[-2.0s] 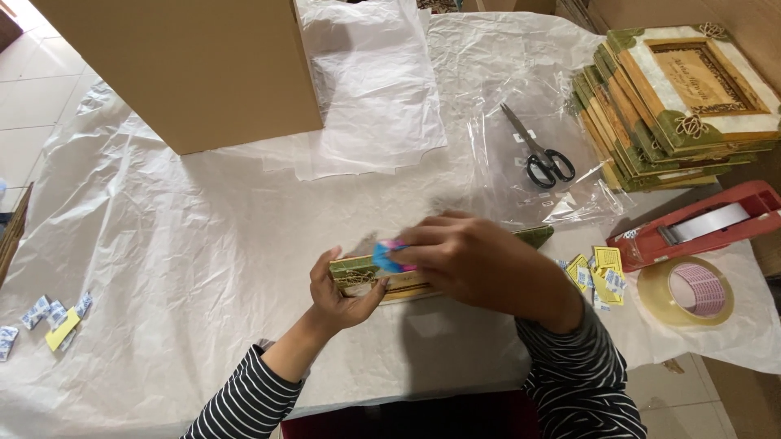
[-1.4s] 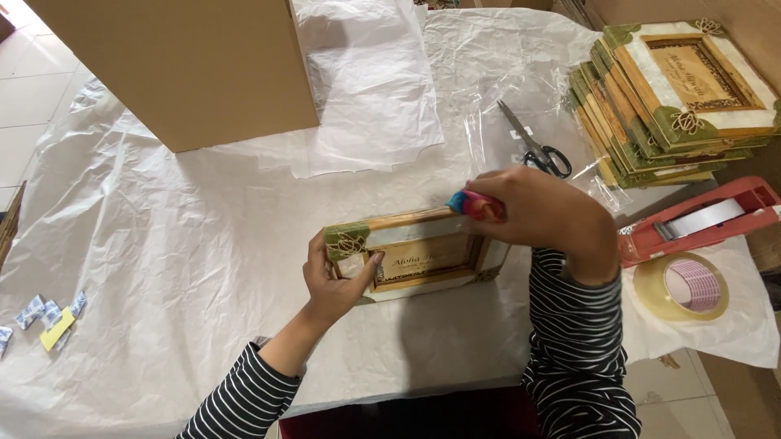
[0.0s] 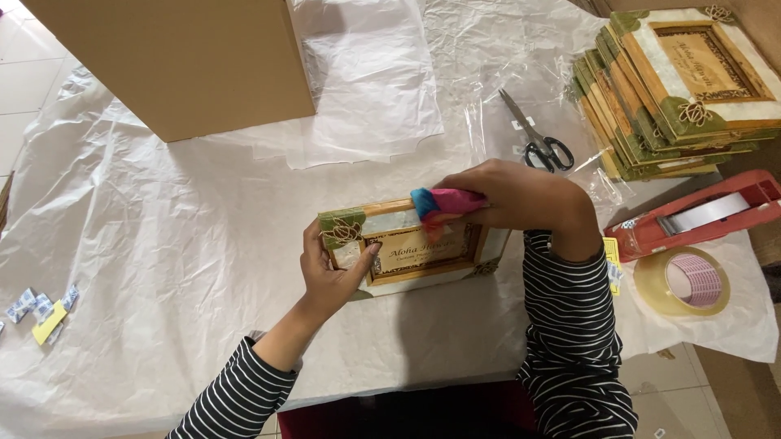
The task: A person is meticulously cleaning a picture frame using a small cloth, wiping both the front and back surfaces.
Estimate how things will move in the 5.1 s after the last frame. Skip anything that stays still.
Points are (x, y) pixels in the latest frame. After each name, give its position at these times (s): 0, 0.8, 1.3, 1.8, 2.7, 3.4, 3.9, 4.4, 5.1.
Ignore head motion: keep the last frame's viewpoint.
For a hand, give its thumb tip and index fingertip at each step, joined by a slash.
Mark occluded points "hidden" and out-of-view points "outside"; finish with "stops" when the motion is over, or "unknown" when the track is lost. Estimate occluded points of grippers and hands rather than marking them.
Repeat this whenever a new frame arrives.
small pink and blue cloth: (445, 204) (528, 146) (487, 164) (469, 177) (469, 182) (464, 189) (455, 194) (453, 190) (418, 196)
left hand: (377, 250)/(333, 214) (375, 246)/(331, 207) (372, 241)/(330, 205) (367, 240)/(326, 209) (367, 243)/(324, 212) (367, 246)/(324, 215) (374, 251)/(331, 219) (352, 242)/(328, 213) (351, 244)/(329, 212)
right hand: (464, 223)/(437, 199) (544, 149)/(517, 153) (475, 181)/(473, 157) (452, 217)/(469, 181) (474, 192)/(461, 187) (463, 210)/(465, 194) (453, 217)/(450, 198) (455, 208)/(448, 192) (388, 218)/(422, 198)

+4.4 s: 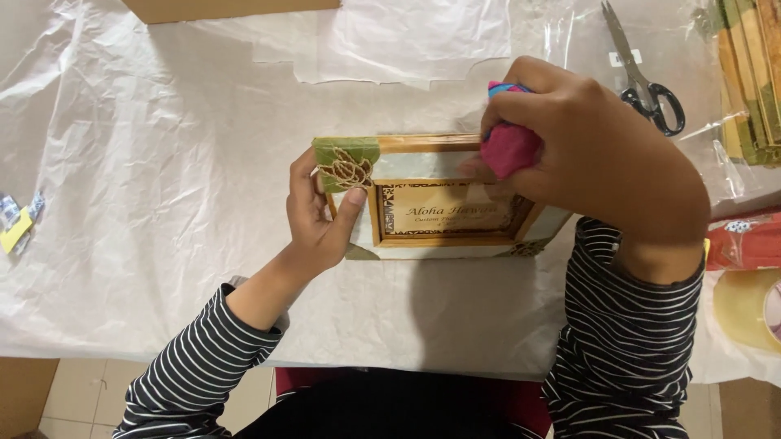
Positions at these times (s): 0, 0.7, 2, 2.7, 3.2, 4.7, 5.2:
wooden picture frame with green corners: (439, 201) (440, 205) (438, 194) (446, 192) (448, 195) (446, 190) (363, 157)
small pink and blue cloth: (510, 141) (458, 144) (432, 125) (486, 127) (491, 127) (524, 145) (405, 191)
left hand: (356, 191)/(329, 147) (355, 195)/(331, 146) (389, 202)/(329, 139) (388, 197)/(332, 141) (390, 198)/(334, 140) (369, 193)/(299, 137) (345, 219)/(419, 162)
right hand: (507, 168)/(503, 142) (409, 170)/(463, 147) (431, 143)/(402, 114) (478, 131)/(456, 110) (486, 130)/(461, 117) (505, 157)/(516, 153) (416, 175)/(435, 169)

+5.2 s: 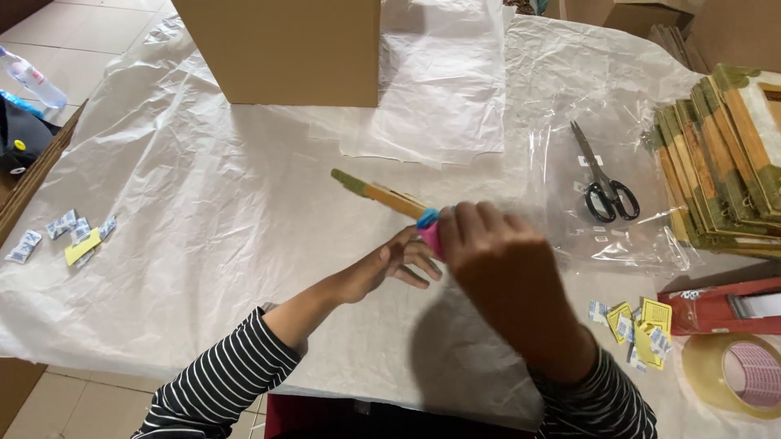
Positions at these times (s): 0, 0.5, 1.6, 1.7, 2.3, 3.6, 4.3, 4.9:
wooden picture frame with green corners: (403, 205) (421, 241) (427, 261) (427, 261) (427, 265) (427, 265) (431, 265) (433, 263)
small pink and blue cloth: (431, 232) (387, 294) (402, 212) (397, 204) (403, 196) (387, 185) (422, 236) (448, 255)
left hand: (385, 248)/(437, 218) (399, 255)/(418, 266) (407, 240)/(410, 226) (409, 238)/(412, 224) (410, 251)/(422, 232) (405, 258)/(418, 232) (405, 234)/(418, 206) (409, 243)/(415, 213)
right hand: (440, 221)/(454, 217) (405, 296)/(405, 282) (402, 212)/(395, 214) (399, 205)/(392, 209) (413, 203)/(402, 194) (391, 209)/(369, 182) (422, 234)/(413, 230) (445, 246)/(442, 242)

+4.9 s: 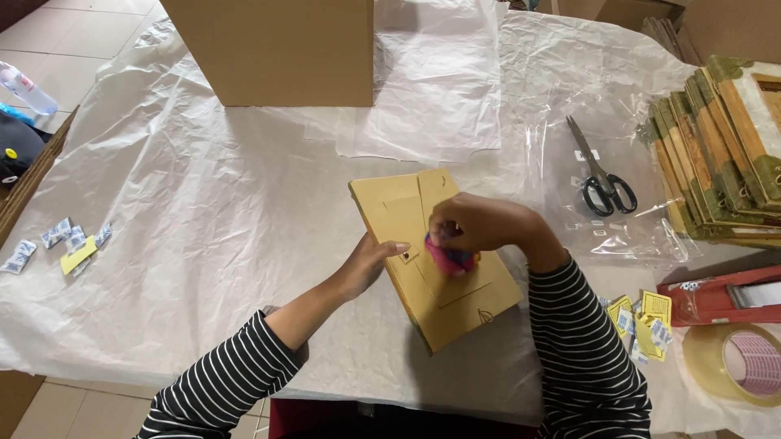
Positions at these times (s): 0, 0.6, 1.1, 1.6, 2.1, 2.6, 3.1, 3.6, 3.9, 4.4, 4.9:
wooden picture frame with green corners: (434, 261) (432, 259) (431, 236) (433, 257) stops
small pink and blue cloth: (449, 252) (440, 206) (442, 314) (483, 272) (478, 227) (445, 260) (452, 184) (440, 174) (451, 165) (456, 166) (465, 160)
left hand: (409, 242)/(415, 211) (410, 243)/(416, 212) (417, 251)/(419, 220) (420, 244)/(414, 226) stops
right hand: (446, 243)/(442, 240) (443, 187)/(441, 186) (430, 309)/(426, 297) (483, 256)/(479, 253) (481, 211)/(473, 213) (440, 245)/(434, 242) (453, 178)/(453, 179) (434, 180)/(428, 167) (446, 165)/(438, 158) (441, 174)/(444, 162) (459, 174)/(452, 157)

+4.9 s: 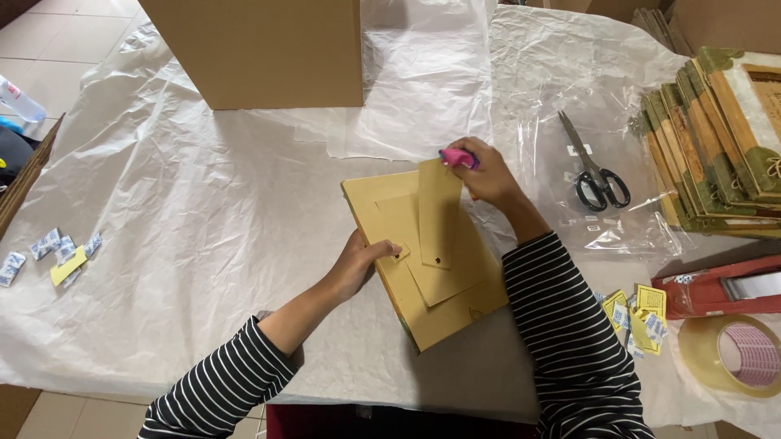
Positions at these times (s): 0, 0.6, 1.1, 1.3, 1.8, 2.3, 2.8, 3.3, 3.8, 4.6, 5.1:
wooden picture frame with green corners: (426, 259) (429, 256) (427, 257) (426, 257) (426, 250) (402, 228) (426, 244) (403, 226) (380, 221) (384, 194) (386, 146)
small pink and blue cloth: (458, 159) (497, 138) (483, 137) (480, 141) (494, 129) (586, 207) (525, 221) (561, 154) (467, 160) (443, 173) (469, 173)
left hand: (400, 245)/(404, 227) (403, 249)/(405, 226) (399, 249)/(402, 227) (402, 245)/(403, 223) (398, 244)/(402, 221) (375, 281)/(369, 256) (385, 301)/(377, 297) (369, 252)/(363, 237) (334, 198)/(335, 188) (279, 178)/(326, 183) (328, 186)/(336, 179)
right hand: (451, 173)/(444, 156) (469, 138)/(468, 139) (482, 116)/(446, 141) (491, 120)/(428, 145) (477, 125)/(476, 145) (626, 194)/(538, 198) (526, 210)/(507, 222) (565, 127)/(534, 147) (464, 194)/(447, 128) (433, 203)/(421, 178) (434, 183)/(475, 195)

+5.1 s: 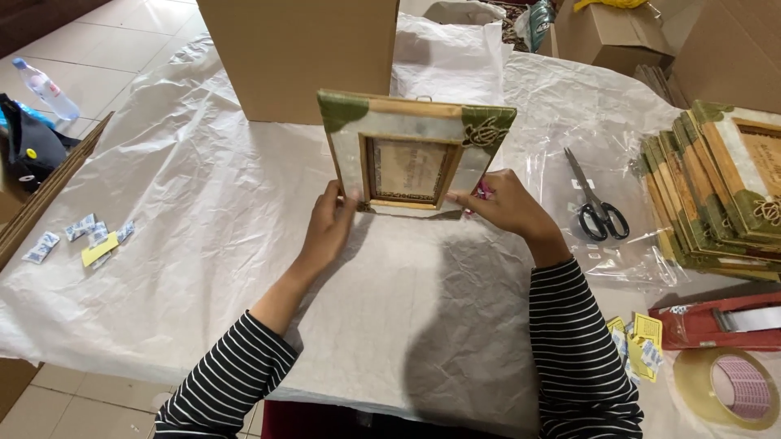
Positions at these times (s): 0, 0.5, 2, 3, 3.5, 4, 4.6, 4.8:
wooden picture frame with green corners: (410, 161) (424, 173) (433, 208) (408, 210) (445, 232) stops
small pink and blue cloth: (482, 191) (490, 191) (506, 214) (503, 182) (502, 167) (506, 163) (505, 161) (521, 157)
left hand: (356, 191)/(361, 187) (380, 212)/(367, 216) (384, 263)/(381, 249) (335, 194)/(332, 184) (362, 217)/(357, 214) (392, 268)/(404, 228) (387, 236)/(406, 224) (392, 250)/(403, 225)
right hand: (450, 198)/(486, 212) (466, 214)/(492, 219) (475, 240)/(468, 217) (477, 168)/(473, 170) (506, 149)/(493, 160) (508, 139)/(508, 156) (519, 141)/(487, 152) (554, 130)/(510, 141)

